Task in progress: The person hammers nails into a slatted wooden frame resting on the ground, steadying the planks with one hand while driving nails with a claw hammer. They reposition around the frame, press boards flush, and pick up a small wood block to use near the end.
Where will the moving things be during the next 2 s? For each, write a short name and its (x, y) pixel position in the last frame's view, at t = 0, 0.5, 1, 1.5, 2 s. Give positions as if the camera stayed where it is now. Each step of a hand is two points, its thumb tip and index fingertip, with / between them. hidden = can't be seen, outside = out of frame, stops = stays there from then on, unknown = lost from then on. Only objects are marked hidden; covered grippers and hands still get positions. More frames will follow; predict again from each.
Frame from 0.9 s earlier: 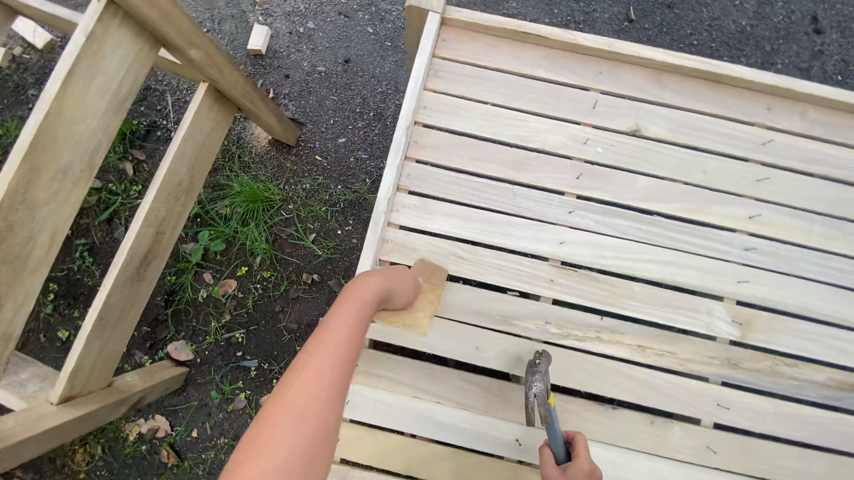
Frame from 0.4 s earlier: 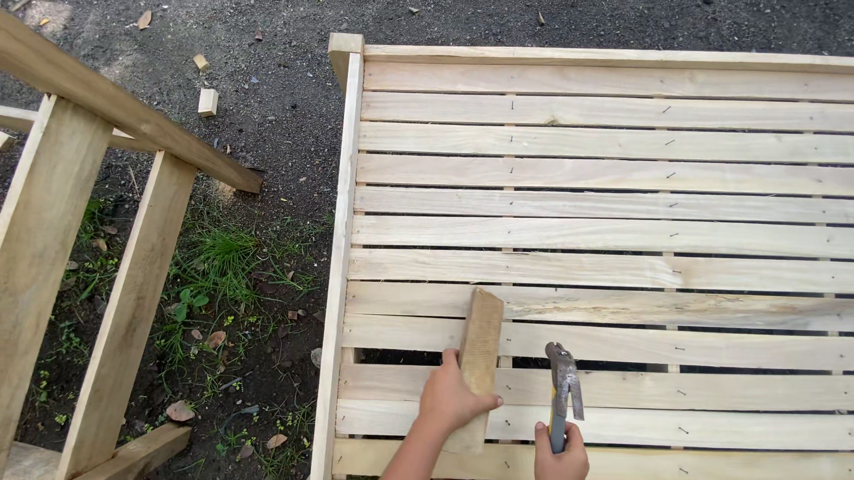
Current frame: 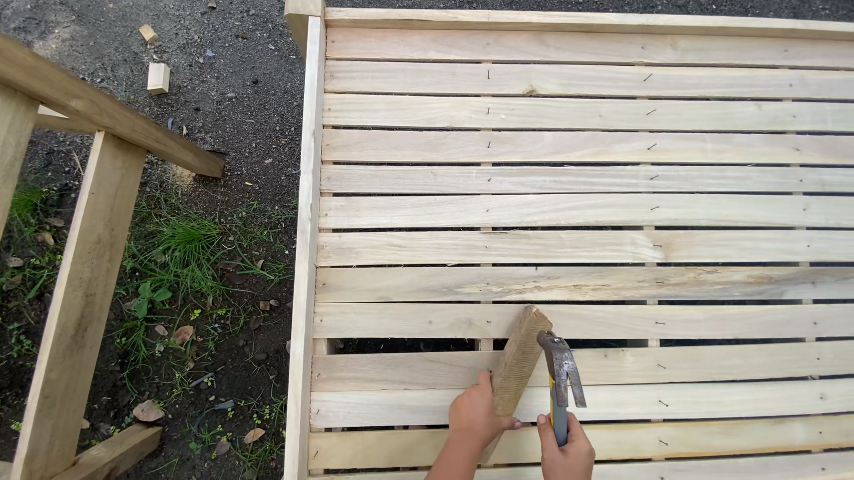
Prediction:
claw hammer with gray, yellow and black handle: (559, 407) (505, 371) (525, 309) (500, 254) (503, 248)
short brown wood block: (514, 376) (496, 376) stops
left hand: (516, 424)/(486, 379) (403, 313)/(387, 276) (398, 321)/(371, 267) (394, 327)/(369, 274) (399, 328)/(372, 275)
right hand: (540, 407)/(547, 411) (495, 380)/(513, 374) (506, 303)/(523, 295) (475, 237)/(488, 224) (441, 270)/(456, 270)

